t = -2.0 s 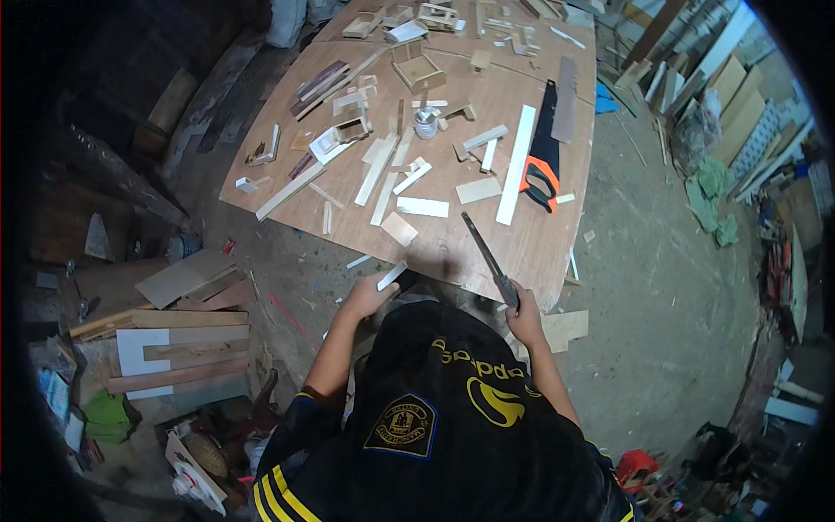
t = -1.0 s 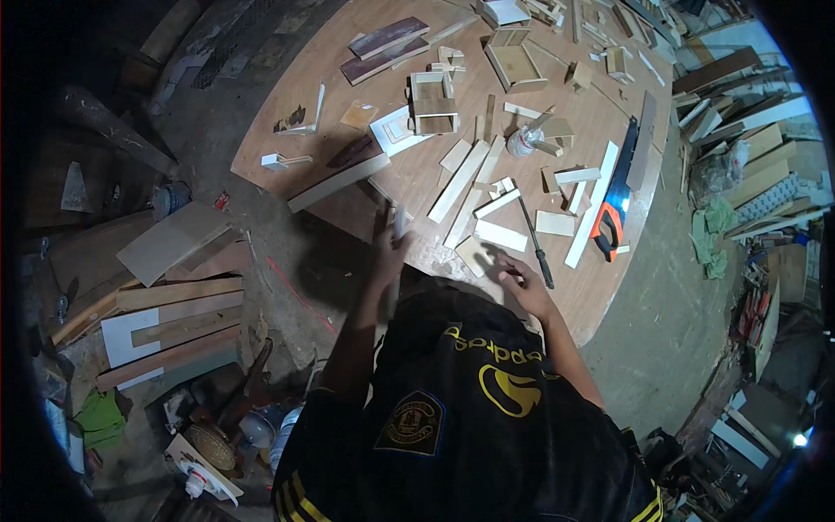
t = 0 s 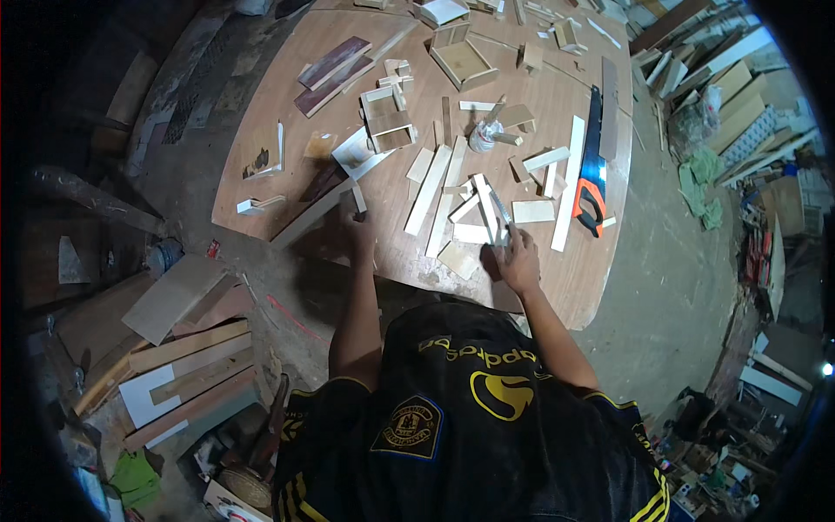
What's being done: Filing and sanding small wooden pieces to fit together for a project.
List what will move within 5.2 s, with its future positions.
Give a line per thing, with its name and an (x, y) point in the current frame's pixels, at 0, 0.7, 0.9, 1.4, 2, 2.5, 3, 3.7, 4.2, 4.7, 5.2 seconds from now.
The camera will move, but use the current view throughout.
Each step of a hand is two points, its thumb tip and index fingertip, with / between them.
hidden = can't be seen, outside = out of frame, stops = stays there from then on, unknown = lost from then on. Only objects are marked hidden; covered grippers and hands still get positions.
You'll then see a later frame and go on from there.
short pale wooden strip: (359, 201) (524, 279) (567, 326) (614, 412) (608, 378) (639, 339) (642, 290) (655, 311) (646, 322) (627, 329) (594, 318)
long pale wooden strip: (487, 207) (491, 227) stops
left hand: (371, 212)/(360, 218) (519, 284)/(524, 283) (547, 332)/(552, 311) (575, 399)/(579, 394) (609, 373)/(602, 367) (632, 345)/(634, 335) (648, 281)/(643, 283) (656, 315)/(650, 300) (652, 330)/(648, 313) (631, 337)/(629, 321) (596, 327)/(593, 308)
right hand: (503, 251)/(514, 224) (539, 293)/(543, 260) (593, 337)/(603, 316) (605, 434)/(610, 425) (611, 392)/(625, 382) (642, 344)/(643, 339) (650, 317)/(648, 313) (672, 313)/(674, 302) (656, 317)/(653, 312) (639, 321)/(634, 321) (608, 314)/(601, 309)

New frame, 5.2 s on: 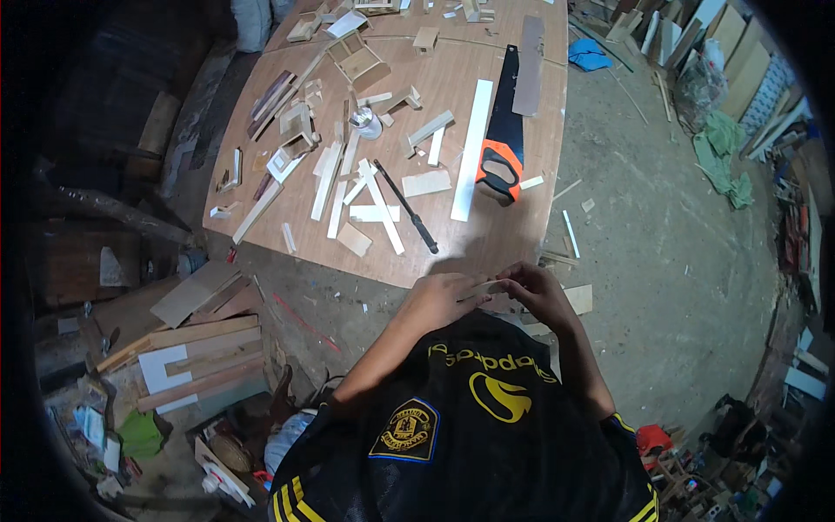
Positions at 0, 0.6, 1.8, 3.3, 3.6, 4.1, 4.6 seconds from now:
long metal file with black handle: (406, 206) (411, 204) (565, 271) (558, 245) (557, 247) (554, 233) (557, 242)
short pale wooden strip: (483, 288) (324, 240) (529, 242) (536, 243) stops
left hand: (483, 299)/(483, 276) (327, 245)/(324, 227) (525, 250)/(531, 239) (534, 249)/(543, 242) stops
right hand: (504, 284)/(501, 279) (428, 234)/(431, 219) (544, 324)/(557, 298) (546, 291)/(555, 266) (548, 287)/(555, 267) (546, 270)/(549, 256) (549, 270)/(550, 259)

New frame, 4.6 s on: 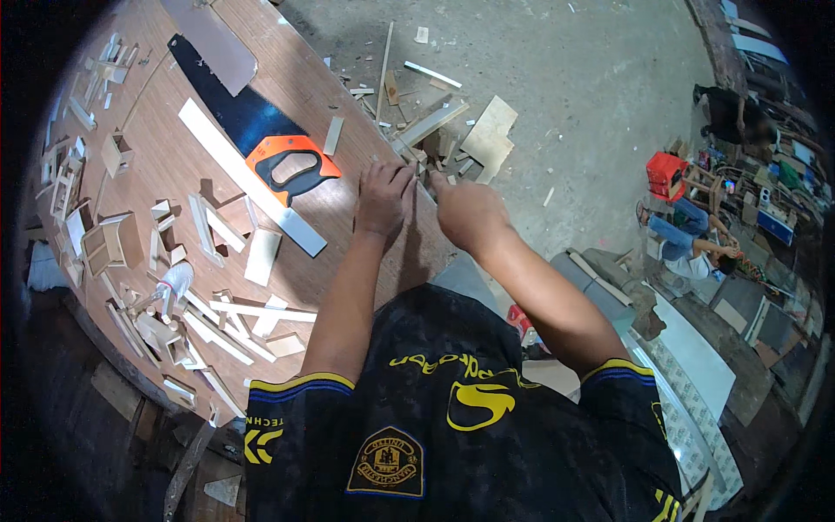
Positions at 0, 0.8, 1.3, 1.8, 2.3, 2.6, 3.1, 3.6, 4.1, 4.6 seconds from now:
long metal file with black handle: (424, 166) (419, 158) (419, 160) (421, 160) (424, 165) (436, 188) (429, 160) (428, 166) (423, 165) (414, 159)
right hand: (446, 196)/(437, 176) (439, 185)/(436, 178) (438, 182)/(438, 181) (447, 182)/(436, 167) (449, 189)/(444, 182) (462, 212)/(462, 210) (473, 204)/(454, 170) (469, 208)/(446, 172) (458, 196)/(436, 169) (443, 182)/(429, 169)

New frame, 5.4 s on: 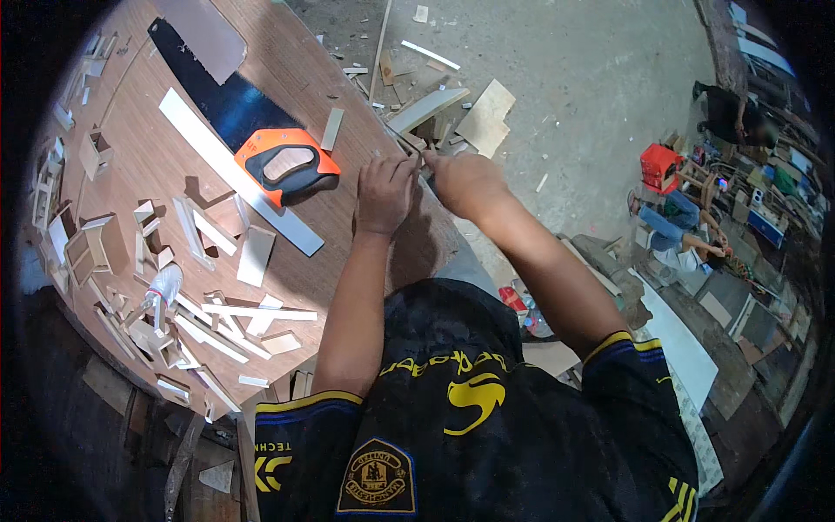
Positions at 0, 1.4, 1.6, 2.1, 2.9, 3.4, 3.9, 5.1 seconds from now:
long metal file with black handle: (412, 146) (423, 151) (427, 152) (427, 157) (429, 162) (420, 159) (420, 158) (418, 173)
short pale wooden strip: (411, 162) (415, 162) (414, 161) (411, 162) (412, 163) (410, 163) (408, 163) (380, 184)
left hand: (415, 173)/(413, 161) (418, 172)/(413, 162) (416, 170)/(413, 160) (415, 172)/(412, 160) (415, 174)/(414, 162) (411, 172)/(408, 159) (410, 172)/(406, 160) (382, 141)/(357, 112)
right hand: (446, 174)/(432, 160) (453, 177)/(440, 165) (453, 177)/(439, 162) (454, 179)/(439, 164) (457, 194)/(440, 166) (448, 193)/(432, 164) (435, 199)/(429, 159) (434, 191)/(428, 170)

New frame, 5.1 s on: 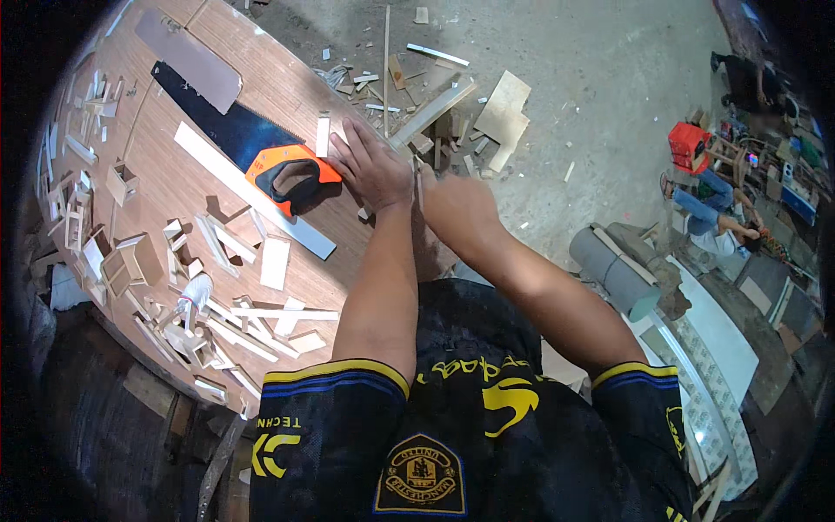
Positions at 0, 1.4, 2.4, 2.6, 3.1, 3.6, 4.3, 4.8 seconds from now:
long metal file with black handle: (417, 172) (418, 162) (417, 151) (420, 149) (418, 150) (423, 153) (418, 147) (429, 160)
right hand: (434, 188)/(429, 168) (429, 179)/(436, 173) (435, 166)/(440, 166) (434, 165)/(441, 166) (435, 166)/(442, 169) (442, 167)/(451, 171) (439, 166)/(449, 171) (447, 173)/(450, 170)

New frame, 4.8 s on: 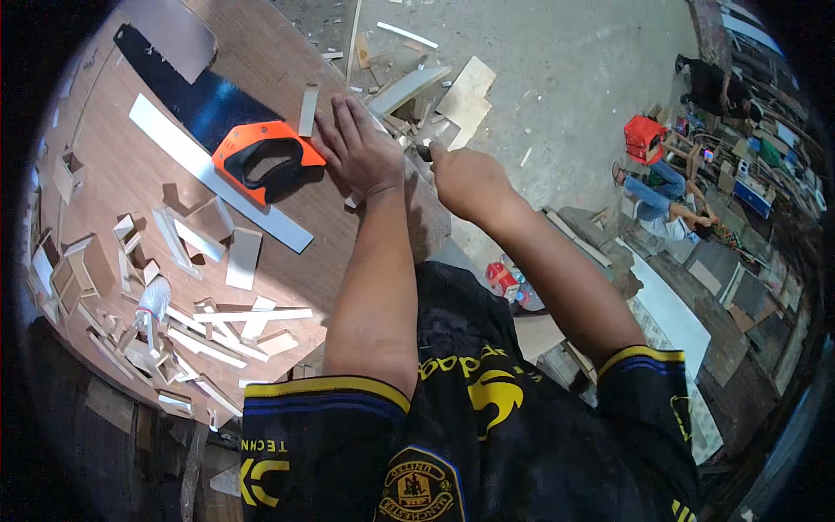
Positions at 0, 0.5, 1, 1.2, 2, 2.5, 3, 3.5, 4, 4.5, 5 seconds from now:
long metal file with black handle: (419, 146) (408, 148) (407, 136) (414, 139) (408, 134) (420, 133) (412, 155) (444, 179) (611, 318) (605, 374) (573, 392)
short pale wooden strip: (374, 177) (370, 178) (372, 174) (368, 176) (370, 173) (376, 174) (359, 176) (403, 164) (589, 306) (598, 379) (537, 367)
left hand: (372, 124)/(353, 100) (365, 125)/(344, 99) (366, 122)/(348, 98) (365, 121)/(346, 99) (363, 121)/(344, 98) (368, 118)/(350, 96) (359, 123)/(340, 98) (403, 176)/(385, 163) (589, 315)/(584, 301) (601, 383)/(594, 373) (542, 378)/(527, 361)
right hand: (440, 161)/(439, 157) (429, 171)/(420, 151) (428, 160)/(423, 148) (442, 162)/(428, 146) (436, 154)/(425, 143) (458, 152)/(437, 133) (438, 187)/(423, 150) (469, 217)/(456, 179) (597, 338)/(619, 334) (607, 366)/(620, 364) (577, 379)/(594, 387)

